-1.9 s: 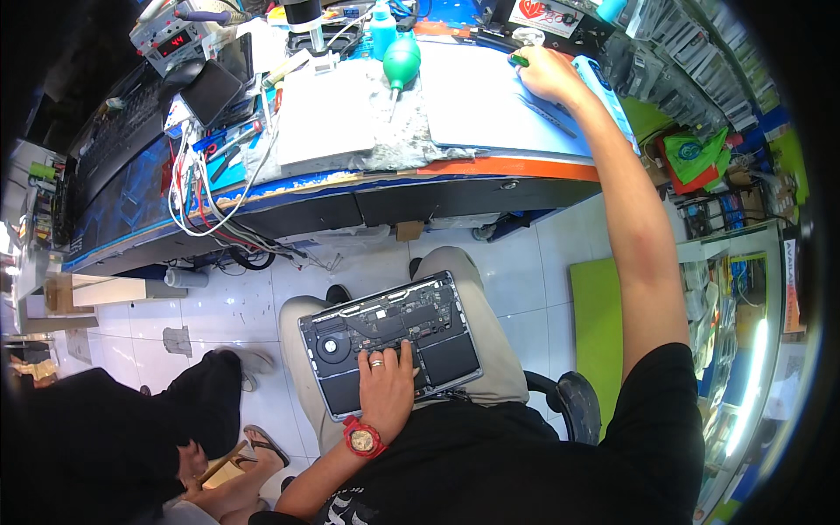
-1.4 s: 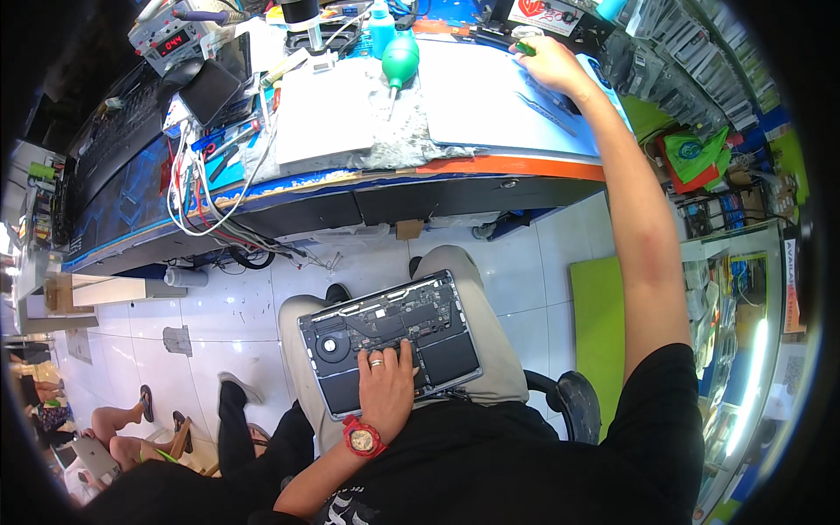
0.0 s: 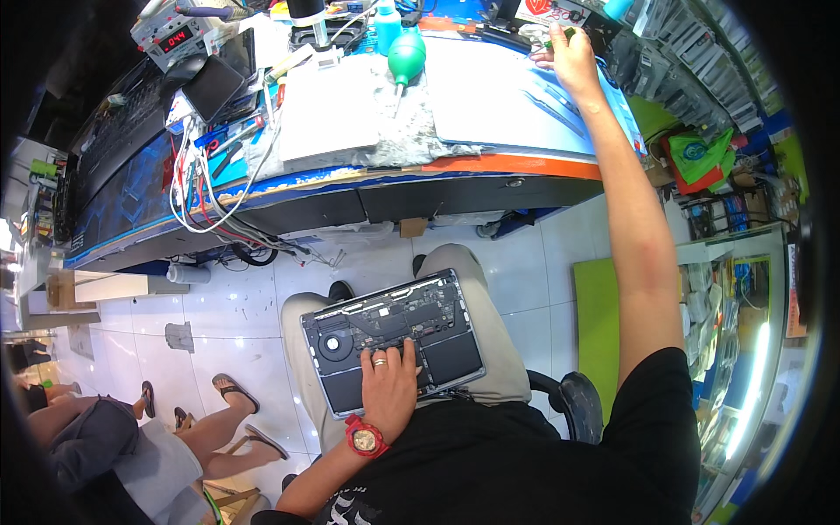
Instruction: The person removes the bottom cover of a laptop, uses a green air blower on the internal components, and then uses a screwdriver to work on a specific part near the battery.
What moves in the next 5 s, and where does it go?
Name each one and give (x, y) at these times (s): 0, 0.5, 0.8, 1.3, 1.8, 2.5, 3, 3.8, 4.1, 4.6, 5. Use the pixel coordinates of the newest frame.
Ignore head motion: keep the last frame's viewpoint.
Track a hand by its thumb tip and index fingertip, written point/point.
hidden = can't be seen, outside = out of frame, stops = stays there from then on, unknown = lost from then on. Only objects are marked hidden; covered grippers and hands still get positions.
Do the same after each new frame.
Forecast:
green screwdriver: (547, 45) (562, 35) (561, 33) (560, 34) (559, 34) (561, 44) (482, 282) (447, 317) stops
right hand: (551, 24)/(547, 30) (549, 24)/(549, 30) (548, 24)/(547, 30) (547, 23)/(546, 30) (547, 23)/(547, 30) (570, 28)/(564, 28) (482, 277)/(482, 269) (430, 320)/(437, 312) stops

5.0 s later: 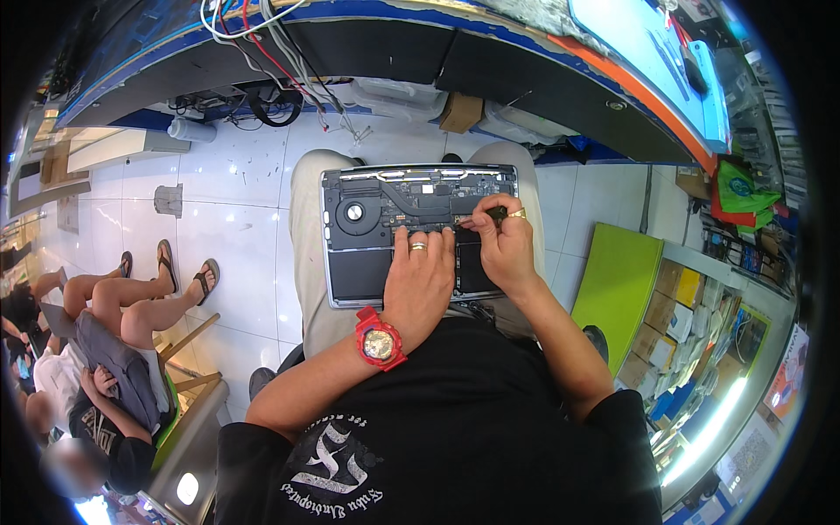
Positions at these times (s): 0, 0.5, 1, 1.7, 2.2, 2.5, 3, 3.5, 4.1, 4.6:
green screwdriver: (495, 214) (486, 219) (470, 224) stops
right hand: (472, 212)/(482, 206) (465, 219)/(479, 209) (461, 229)/(466, 189) (465, 228)/(462, 188) (463, 227)/(468, 186) (469, 226)/(467, 186) (468, 225)/(463, 186) (468, 225)/(462, 194) stops

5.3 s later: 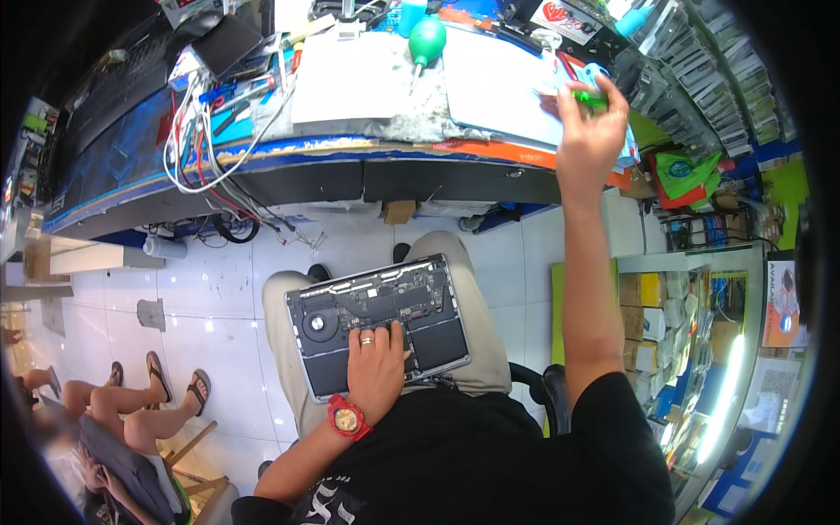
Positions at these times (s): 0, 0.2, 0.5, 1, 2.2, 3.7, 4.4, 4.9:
green screwdriver: (585, 98) (584, 51) (574, 49) (568, 50) (443, 296) (428, 303) stops
right hand: (566, 90)/(593, 75) (565, 44)/(584, 37) (557, 44)/(574, 38) (554, 46)/(569, 40) (432, 302)/(439, 278) (416, 310)/(422, 289) (409, 308)/(417, 287) (409, 307)/(417, 286)

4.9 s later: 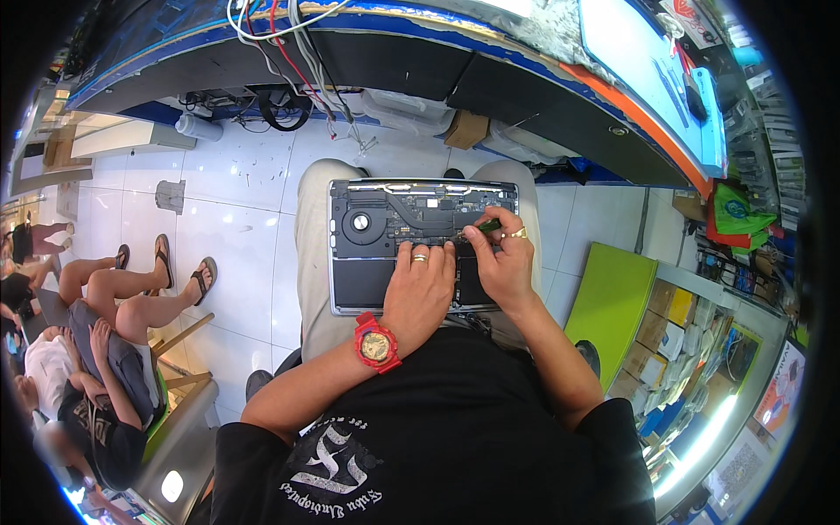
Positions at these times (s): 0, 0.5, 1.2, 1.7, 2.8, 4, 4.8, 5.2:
green screwdriver: (487, 227) (481, 231) (481, 231) (469, 238) (460, 238) hidden hidden hidden
opened laptop with exposed internals: (424, 247) (424, 247) (423, 247) (423, 247) (422, 245) (423, 232) (416, 232) (415, 240)
right hand: (469, 230)/(484, 209) (464, 234)/(478, 213) (464, 234)/(476, 215) (459, 241)/(467, 213) (456, 242)/(455, 213) (479, 219)/(471, 195) (473, 226)/(468, 207) (463, 236)/(465, 208)

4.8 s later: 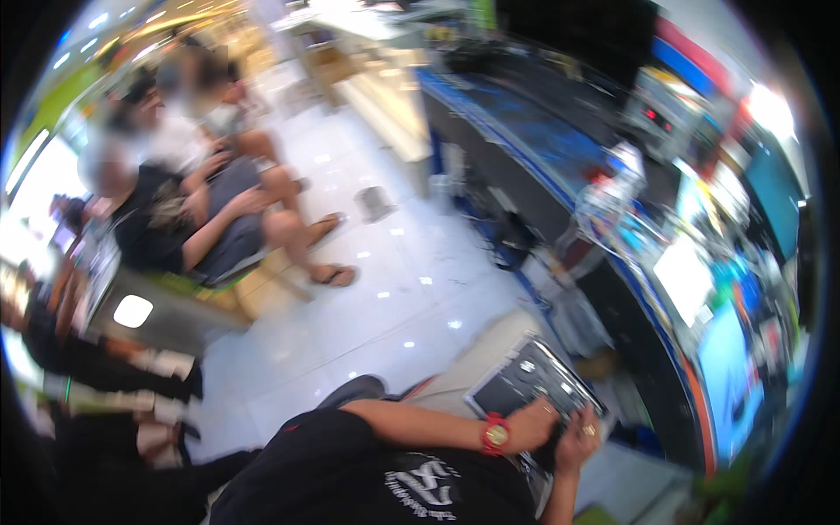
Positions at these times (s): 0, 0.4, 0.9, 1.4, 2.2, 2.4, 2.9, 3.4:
left hand: (540, 435)/(542, 426) (539, 471)/(538, 463) (580, 517)/(587, 502) (607, 480)/(606, 457) (612, 466)/(603, 453) (599, 487)/(599, 467) (602, 485)/(599, 471) (606, 475)/(600, 459)
right hand: (575, 415)/(584, 402) (569, 416)/(586, 400) (599, 341)/(605, 334) (584, 376)/(592, 374) (589, 387)/(593, 383) (588, 384)/(593, 381) (585, 381)/(590, 374) (584, 378)/(586, 376)

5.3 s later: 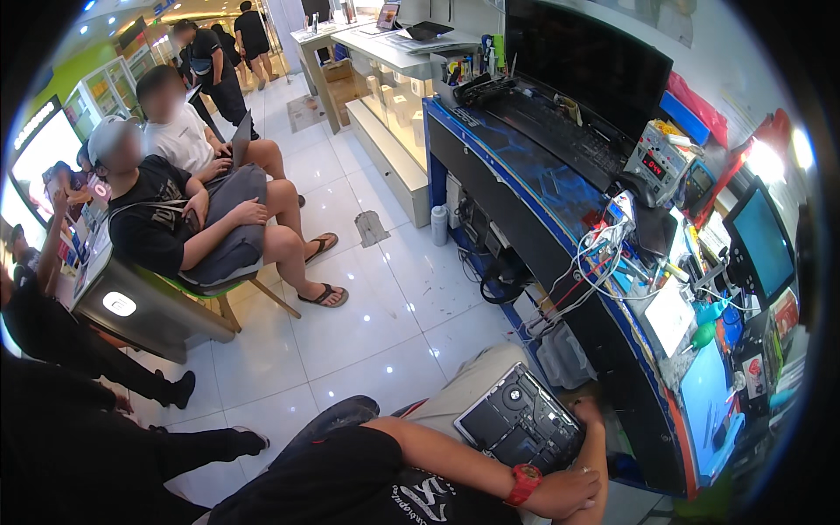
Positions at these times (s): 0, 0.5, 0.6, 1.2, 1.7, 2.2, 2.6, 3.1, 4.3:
green screwdriver: hidden hidden hidden (613, 395) (647, 371) hidden hidden hidden hidden
left hand: (585, 509)/(588, 494) (585, 510)/(583, 498) (590, 508)/(587, 495) (517, 440)/(517, 430) (500, 414)/(504, 371) (493, 416)/(503, 368) (488, 416)/(500, 368) (490, 416)/(500, 366) (483, 417)/(495, 366)
right hand: (567, 405)/(575, 402) (562, 407)/(568, 406) (565, 408)/(571, 407) (602, 381)/(612, 367) (639, 369)/(643, 352) (598, 455)/(601, 451) (593, 449)/(594, 441) (592, 446)/(594, 439) (587, 447)/(593, 433)

